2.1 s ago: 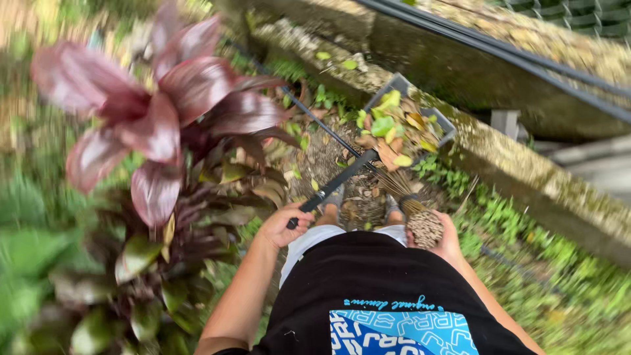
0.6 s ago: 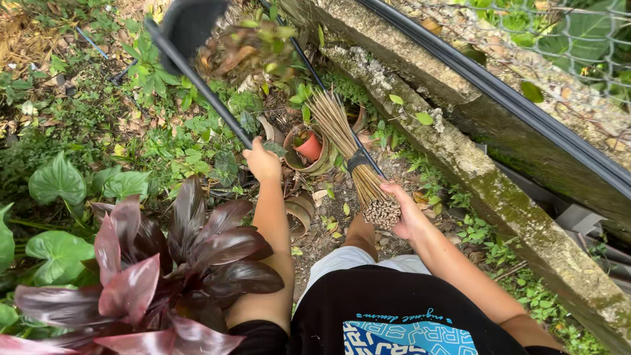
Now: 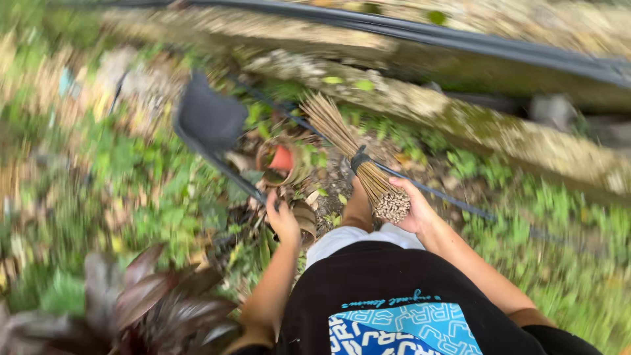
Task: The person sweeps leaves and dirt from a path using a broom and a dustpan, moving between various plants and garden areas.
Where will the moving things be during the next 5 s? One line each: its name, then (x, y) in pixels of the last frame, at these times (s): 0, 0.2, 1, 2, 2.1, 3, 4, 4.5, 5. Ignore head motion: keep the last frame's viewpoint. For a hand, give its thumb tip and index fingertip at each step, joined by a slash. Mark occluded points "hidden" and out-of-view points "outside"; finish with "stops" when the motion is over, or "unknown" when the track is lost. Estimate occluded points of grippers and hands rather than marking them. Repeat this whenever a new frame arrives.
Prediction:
dark gray long-handled dustpan: (210, 120) (314, 158) (423, 229) (407, 242) (399, 245) (350, 222) (341, 218) (339, 221) (348, 220)
stick broom with black band: (353, 153) (421, 197) (516, 326) (442, 261) (456, 278) (438, 283) (426, 273) (375, 241) (412, 229)
left hand: (282, 201)/(273, 191) (322, 226)/(316, 214) (377, 293)/(376, 279) (364, 292)/(364, 279) (358, 290)/(359, 277) (321, 258)/(319, 249) stops
right hand: (395, 179)/(377, 181) (457, 231)/(434, 228) (492, 335)/(494, 328) (425, 292)/(428, 279) (441, 314)/(441, 303) (413, 299)/(412, 292) (417, 319)/(415, 306) (388, 288)/(379, 270) (386, 265)/(388, 250)

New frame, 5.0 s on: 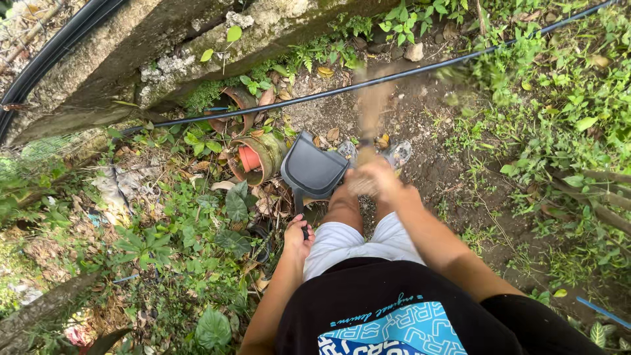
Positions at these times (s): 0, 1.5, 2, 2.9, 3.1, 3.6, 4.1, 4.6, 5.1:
dark gray long-handled dustpan: (313, 169) hidden (489, 215) (497, 219) (501, 219) (501, 226) (505, 231) (511, 238) (529, 300)
stick broom with black band: (369, 130) hidden (385, 163) (466, 257) (409, 235) (448, 250) (458, 272) (402, 256) (464, 317)
left hand: (305, 223)/(302, 216) (485, 222)/(475, 224) (561, 211)/(552, 212) (538, 203)/(530, 203) (540, 207)/(536, 198) (525, 207)/(522, 205) (530, 209)/(527, 207) (551, 216)/(543, 213) (559, 270)/(556, 268)
right hand: (369, 184)/(362, 170) (435, 135)/(442, 136) (391, 143)/(396, 146) (478, 236)/(473, 226) (404, 220)/(410, 219) (438, 232)/(459, 229) (471, 259)/(479, 253) (403, 250)/(411, 242) (451, 307)/(463, 307)

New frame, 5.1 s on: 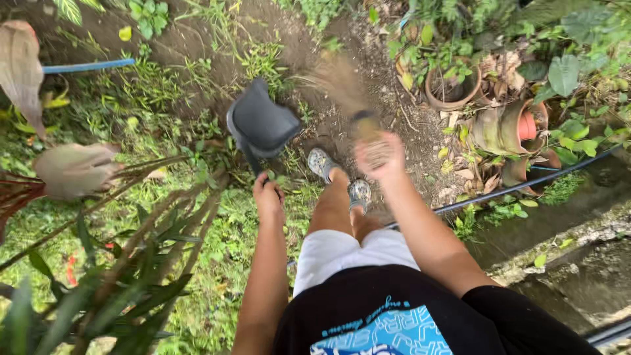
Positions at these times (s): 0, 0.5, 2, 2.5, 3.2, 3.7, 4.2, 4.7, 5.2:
dark gray long-handled dustpan: (261, 121) (246, 77) (317, 90) (362, 117) (375, 128) (378, 126) (376, 123) (369, 124) (364, 128)
stick broom with black band: (357, 110) (343, 67) (399, 129) (411, 180) (435, 210) (479, 174) (480, 148) (452, 185) (433, 171)
left hand: (273, 185)/(264, 175) (262, 124)/(256, 117) (301, 170)/(297, 158) (341, 176)/(338, 164) (363, 171)/(360, 162) (366, 172)/(362, 162) (366, 173)/(362, 162) (364, 168)/(359, 161) (358, 172)/(354, 164)
right hand: (384, 130)/(369, 133) (362, 100)/(349, 106) (392, 170)/(410, 153) (426, 223)/(415, 217) (448, 214)/(439, 207) (473, 204)/(457, 195) (481, 162)/(468, 157) (471, 214)/(456, 213) (458, 203)/(446, 201)

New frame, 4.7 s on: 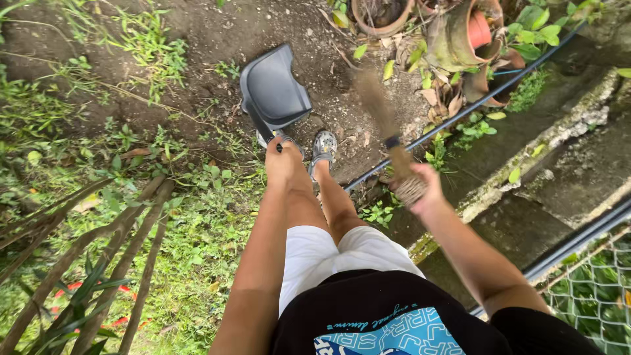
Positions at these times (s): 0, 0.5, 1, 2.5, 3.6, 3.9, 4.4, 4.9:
dark gray long-handled dustpan: (274, 90) (273, 96) (181, 95) outside outside outside outside (18, 137)
stick broom with black band: (388, 136) (362, 127) (319, 124) outside outside outside outside outside
left hand: (285, 145)/(279, 137) (282, 151)/(276, 141) (218, 183)/(209, 168) outside (8, 140)/(19, 142) (26, 142)/(36, 142) (43, 138)/(51, 139) (105, 149)/(107, 148)
right hand: (414, 165)/(402, 164) (397, 156)/(386, 156) (323, 144)/(305, 149) outside outside outside outside outside

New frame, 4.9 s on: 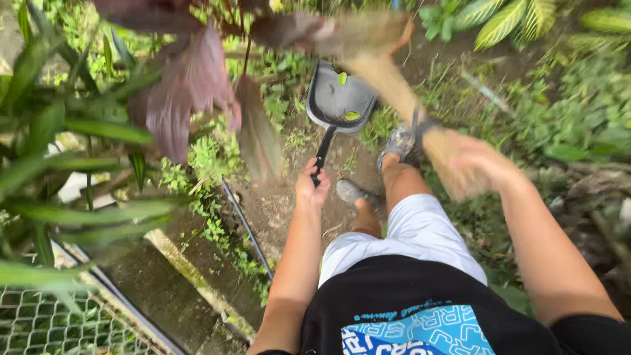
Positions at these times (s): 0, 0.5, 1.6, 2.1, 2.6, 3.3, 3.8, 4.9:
dark gray long-handled dustpan: (341, 97) (305, 146) (305, 149) (294, 164) (290, 192) (289, 190) (291, 189) (278, 213)
stick broom with black band: (412, 113) (348, 170) (338, 126) (351, 195) (317, 163) (312, 178) (352, 179) (292, 251)
long dry brown leaf: hidden hidden (292, 113) hidden hidden hidden (265, 208) hidden
left hand: (314, 168)/(315, 159) (278, 174)/(279, 175) (280, 177)/(280, 179) (276, 196)/(277, 195) (277, 218)/(277, 218) (274, 214)/(274, 215) (282, 214)/(282, 215) (254, 236)/(255, 237)
right hand: (454, 162)/(445, 135) (363, 212)/(366, 190) (343, 172)/(352, 148) (385, 234)/(378, 211) (326, 214)/(335, 186) (326, 219)/(331, 190) (380, 225)/(378, 200) (312, 273)/(313, 253)

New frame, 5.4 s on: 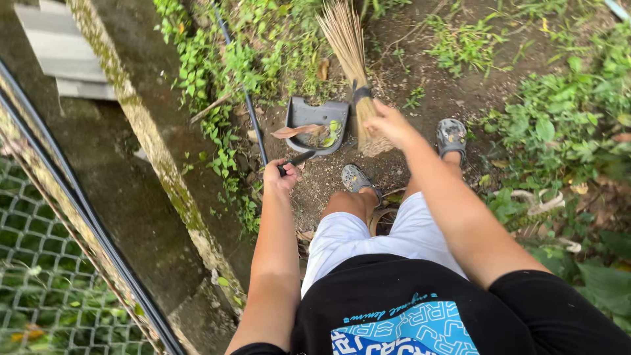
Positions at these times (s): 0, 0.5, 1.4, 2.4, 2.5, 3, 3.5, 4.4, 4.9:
dark gray long-handled dustpan: (317, 126) (291, 129) (202, 157) outside outside outside outside outside outside
stick broom with black band: (357, 79) (337, 136) (185, 110) outside outside outside outside outside outside
long dry brown leaf: (296, 131) (273, 143) (182, 176) outside outside outside outside outside outside
left hand: (283, 158)/(285, 161) (277, 165)/(279, 166) (225, 241)/(226, 229) outside outside outside outside outside outside
right hand: (367, 127)/(371, 107) (379, 169)/(374, 153) (245, 144)/(237, 155) outside outside outside outside outside outside

